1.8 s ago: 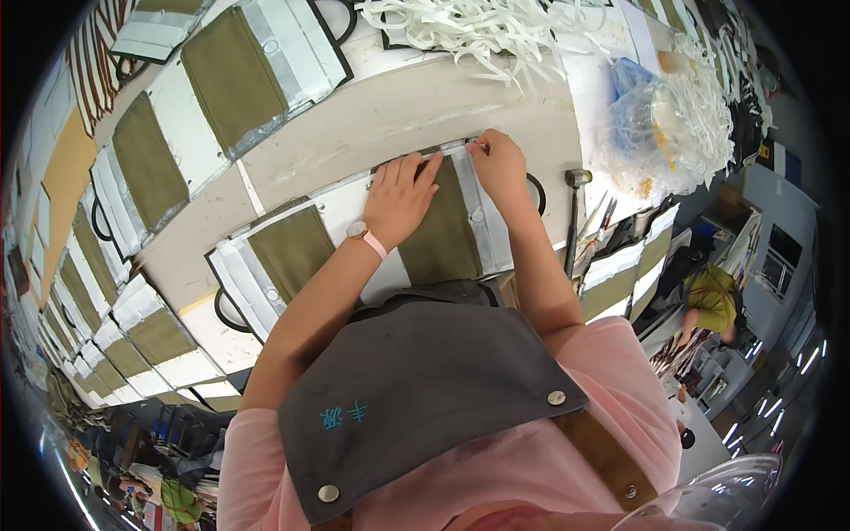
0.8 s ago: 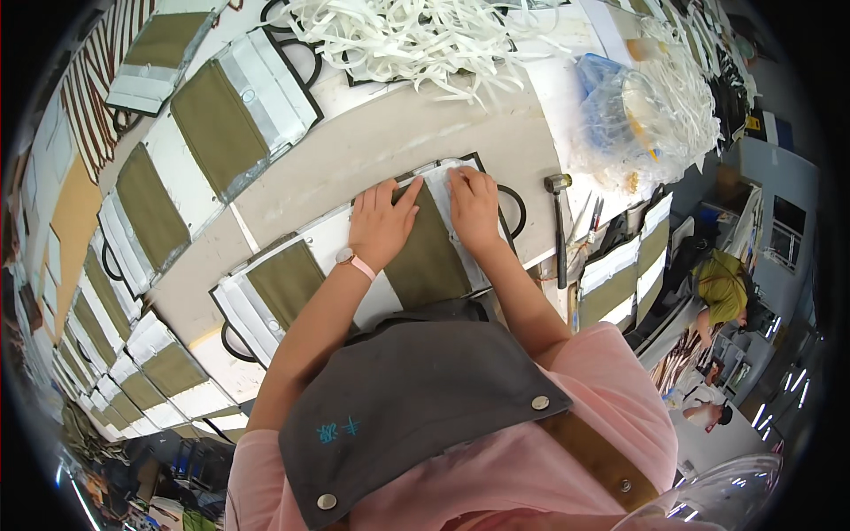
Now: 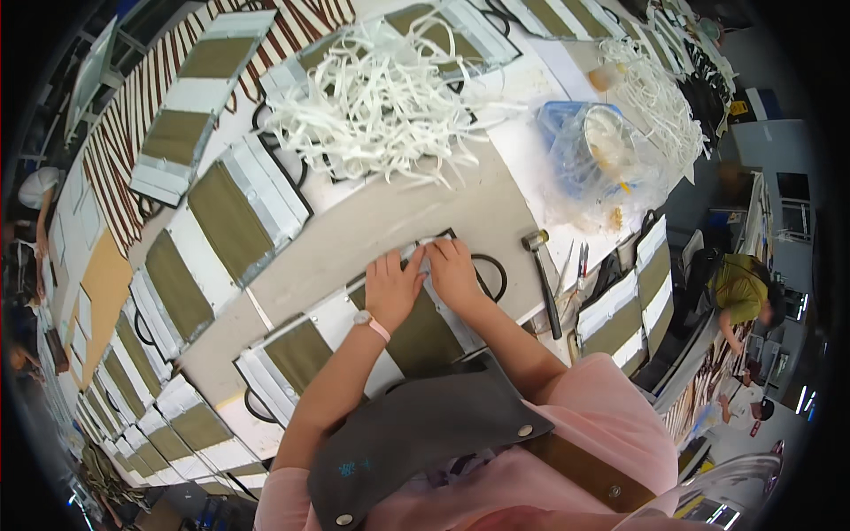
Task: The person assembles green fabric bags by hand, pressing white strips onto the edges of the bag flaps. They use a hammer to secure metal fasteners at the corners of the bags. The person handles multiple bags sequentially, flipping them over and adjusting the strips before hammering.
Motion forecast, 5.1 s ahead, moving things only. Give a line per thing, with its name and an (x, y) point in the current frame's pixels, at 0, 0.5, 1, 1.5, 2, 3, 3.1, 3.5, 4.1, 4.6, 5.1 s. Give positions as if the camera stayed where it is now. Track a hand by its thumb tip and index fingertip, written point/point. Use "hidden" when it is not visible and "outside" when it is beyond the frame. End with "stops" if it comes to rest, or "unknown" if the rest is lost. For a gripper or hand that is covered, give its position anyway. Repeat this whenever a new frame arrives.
green and white bag panel with black handles: (356, 328) (354, 332) (362, 337) (343, 367) (352, 346) (345, 352) stops
left hand: (422, 277)/(423, 245) (392, 313)/(383, 283) (305, 360)/(282, 344) (322, 380)/(333, 366) (285, 362)/(260, 347) (284, 366)/(263, 353) (282, 366)/(263, 353) (258, 362)/(250, 353) (260, 364)/(254, 351) (270, 368)/(255, 353) (269, 366)/(252, 349)
right hand: (434, 262)/(428, 244) (430, 263)/(429, 237) (394, 308)/(401, 298) (334, 401)/(323, 392) (275, 333)/(273, 328) (262, 346)/(260, 345) (261, 343)/(258, 342) (270, 346)/(258, 347) (272, 350)/(263, 347) (276, 339)/(268, 337) (274, 340)/(266, 339)

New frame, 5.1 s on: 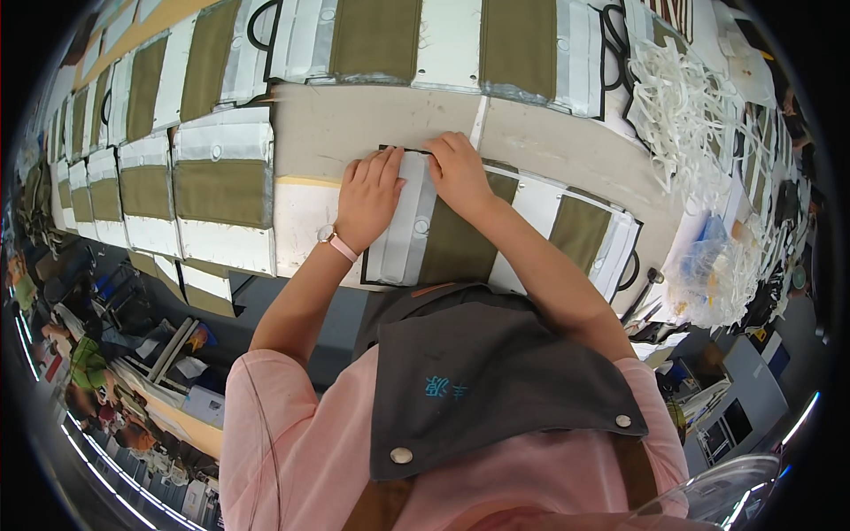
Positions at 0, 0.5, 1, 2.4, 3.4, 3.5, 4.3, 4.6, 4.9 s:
left hand: (401, 181)/(402, 150) (409, 186)/(417, 157) (410, 187)/(420, 157) (410, 183)/(413, 154) (423, 189)/(422, 155) (421, 188)/(420, 154) (444, 201)/(442, 164) stops
right hand: (431, 160)/(427, 153) (430, 157)/(431, 153) (431, 155)/(430, 153) (441, 161)/(445, 157) (456, 180)/(444, 163) (456, 181)/(444, 162) (462, 165)/(462, 158) (465, 177)/(463, 166) (460, 172)/(461, 164)

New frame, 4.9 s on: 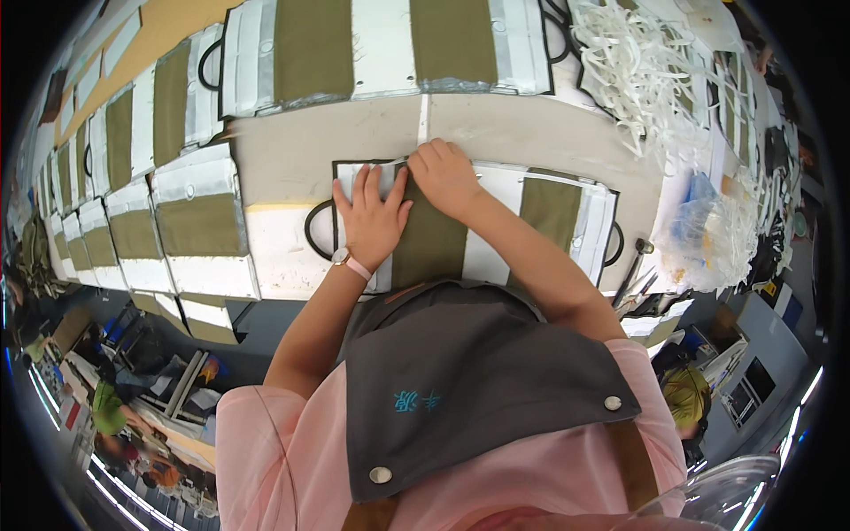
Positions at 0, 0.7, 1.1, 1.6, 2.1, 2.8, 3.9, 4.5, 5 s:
right hand: (418, 173)/(417, 166) (424, 165)/(421, 155) (416, 164)/(414, 157) (420, 181)/(416, 175) (420, 185)/(416, 176) (441, 168)/(438, 157) (447, 181)/(435, 168) (430, 169)/(427, 161) (424, 172)/(422, 166)

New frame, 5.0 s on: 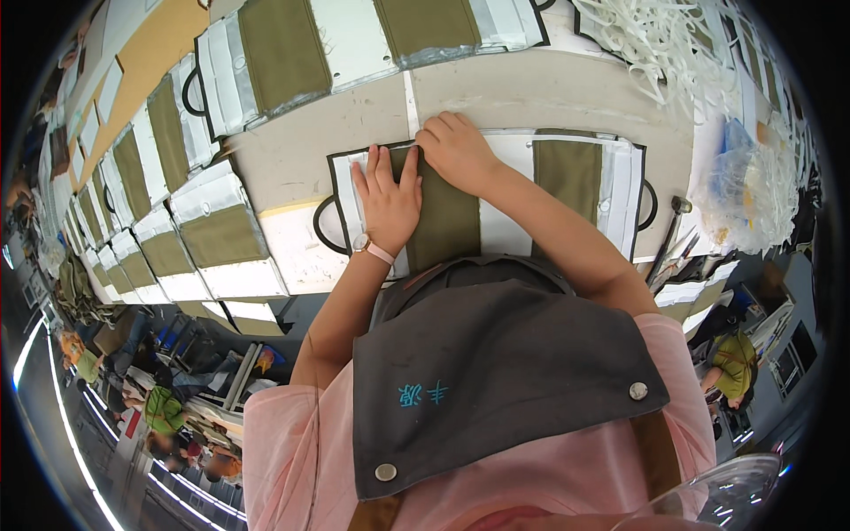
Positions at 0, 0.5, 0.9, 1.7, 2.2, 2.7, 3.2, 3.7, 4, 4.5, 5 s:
left hand: (416, 178)/(413, 147) (413, 180)/(411, 148) (412, 175)/(409, 143) (439, 178)/(437, 144) (437, 178)/(426, 144) (427, 176)/(417, 145) (430, 177)/(428, 147) (432, 181)/(438, 153) stops
right hand: (427, 149)/(424, 143) (440, 158)/(428, 150) (439, 160)/(426, 148) (466, 151)/(459, 145) (464, 160)/(446, 141) (457, 144)/(447, 135) (455, 133)/(451, 130) (436, 128)/(432, 126) (467, 139)/(462, 135) (459, 136)/(455, 127) (450, 140)/(450, 135)

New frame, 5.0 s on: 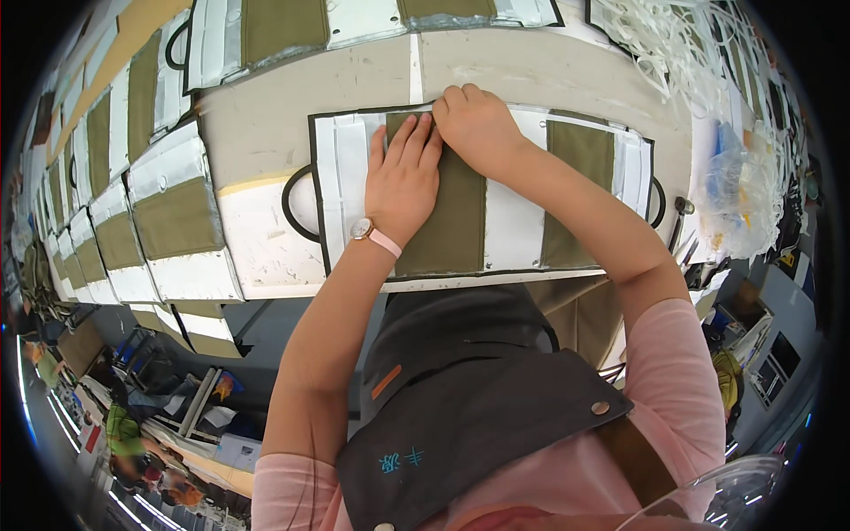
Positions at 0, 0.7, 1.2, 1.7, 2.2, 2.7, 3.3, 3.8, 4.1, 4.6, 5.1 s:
left hand: (425, 161)/(437, 126) (425, 162)/(434, 127) (426, 161)/(433, 131) (420, 166)/(422, 131) (402, 152)/(398, 119) (401, 151)/(399, 119) (402, 151)/(401, 117) (401, 151)/(402, 117) (398, 153)/(407, 117) (397, 153)/(407, 116) (398, 155)/(421, 118)
right hand: (452, 121)/(452, 114) (447, 121)/(444, 112) (441, 110)/(442, 103) (451, 117)/(452, 108) (477, 112)/(477, 106) (428, 119)/(426, 108) (426, 124)/(421, 119) (436, 124)/(432, 119) (448, 115)/(451, 112) (455, 126)/(437, 120) (450, 127)/(437, 119)

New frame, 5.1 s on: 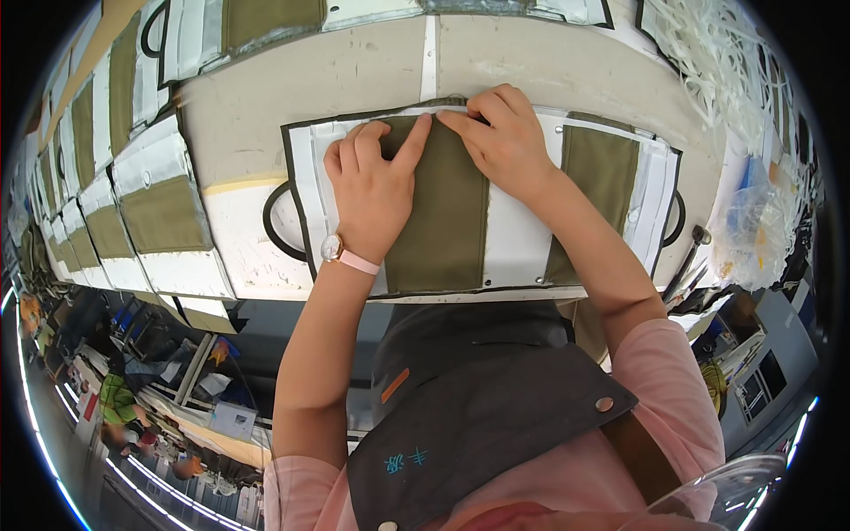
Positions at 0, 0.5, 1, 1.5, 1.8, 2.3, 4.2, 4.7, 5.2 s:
left hand: (398, 154)/(427, 116) (416, 157)/(427, 115) (422, 158)/(420, 122) (418, 158)/(405, 120) (417, 157)/(404, 120) (401, 151)/(387, 112) (411, 154)/(402, 112) (465, 168)/(464, 124) (464, 168)/(459, 122)
right hand: (460, 127)/(446, 118) (462, 113)/(455, 95) (448, 117)/(440, 107) (443, 125)/(434, 119) (427, 124)/(414, 114) (435, 135)/(416, 123) (459, 131)/(451, 117) (471, 119)/(475, 112) (494, 131)/(481, 120)

